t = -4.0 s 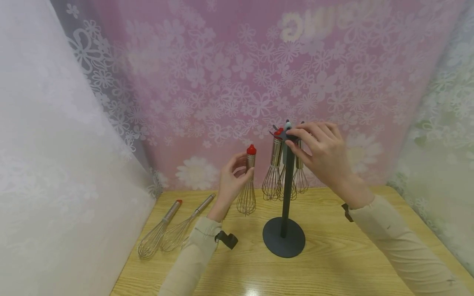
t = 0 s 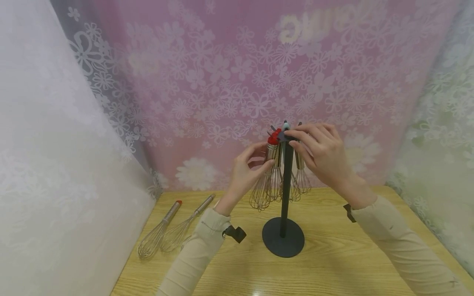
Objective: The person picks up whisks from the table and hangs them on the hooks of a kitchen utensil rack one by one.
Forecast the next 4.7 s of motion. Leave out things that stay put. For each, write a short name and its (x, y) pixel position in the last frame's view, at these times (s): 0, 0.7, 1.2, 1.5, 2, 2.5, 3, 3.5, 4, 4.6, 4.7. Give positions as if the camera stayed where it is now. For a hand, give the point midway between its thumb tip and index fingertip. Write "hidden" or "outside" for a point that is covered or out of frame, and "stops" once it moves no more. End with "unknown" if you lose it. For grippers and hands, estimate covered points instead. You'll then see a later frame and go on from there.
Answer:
left hand: (277, 152) (275, 153) (268, 150) (260, 152) (247, 160) (242, 169) (238, 177) (235, 183) (232, 193) (233, 198) (233, 199)

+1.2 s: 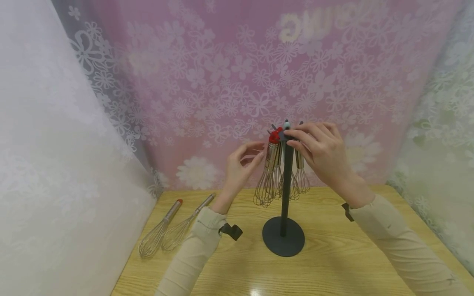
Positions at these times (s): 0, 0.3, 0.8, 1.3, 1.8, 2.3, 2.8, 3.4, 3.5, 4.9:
left hand: (269, 149) (260, 151) (248, 159) (243, 168) (239, 176) (235, 182) (233, 192) (233, 198) (233, 198) (235, 203)

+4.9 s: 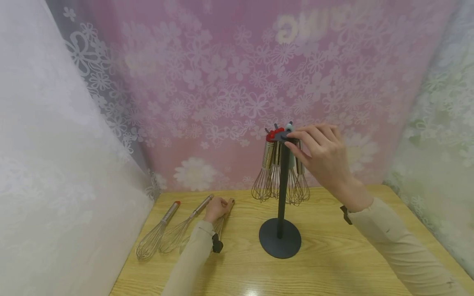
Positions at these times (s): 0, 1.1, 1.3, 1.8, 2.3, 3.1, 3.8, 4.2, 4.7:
wooden-handled whisk: (223, 223) (223, 215) (224, 213) (226, 209) (229, 204) (232, 194) (240, 184) (243, 179) (245, 174)
left hand: (233, 204) (235, 195) (235, 193) (235, 190) (237, 184) (241, 175) (247, 166) (249, 162) (252, 156)

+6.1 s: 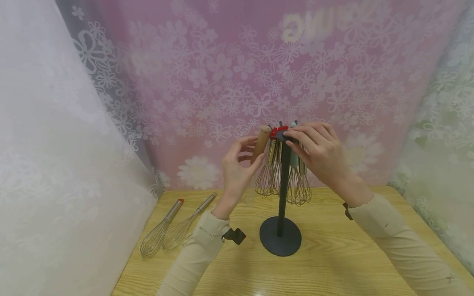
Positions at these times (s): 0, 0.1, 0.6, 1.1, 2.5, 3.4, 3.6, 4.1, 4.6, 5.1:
left hand: (265, 146) (265, 146) (268, 147) (273, 147) (271, 147) (237, 157) (233, 162) (229, 173) (225, 186) (225, 195)

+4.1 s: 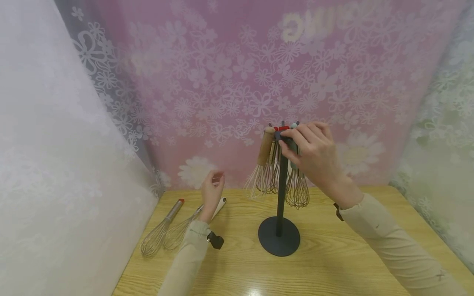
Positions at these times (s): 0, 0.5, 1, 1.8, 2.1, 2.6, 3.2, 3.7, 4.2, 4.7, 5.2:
small white-handled whisk: (211, 219) (211, 219) (211, 219) (207, 219) (207, 219) (208, 218) (209, 218) (213, 214) (215, 208) (218, 204) (221, 201)
left hand: (229, 173) (225, 186) (225, 195) (225, 203) (224, 205) (223, 206) (224, 206) (228, 199) (229, 193) (231, 190) (233, 185)

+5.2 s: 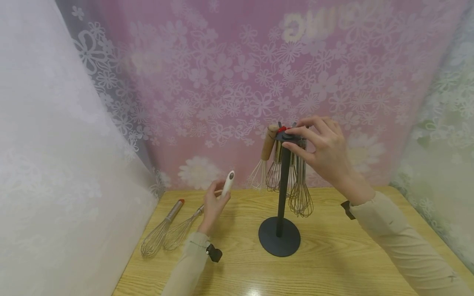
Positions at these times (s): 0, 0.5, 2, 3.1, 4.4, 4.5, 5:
small white-handled whisk: (222, 202) (226, 199) (244, 190) (248, 187) (255, 178) (255, 177) (257, 173)
left hand: (233, 186) (236, 183) (252, 173) (256, 170) (262, 161) (263, 161) (265, 155)

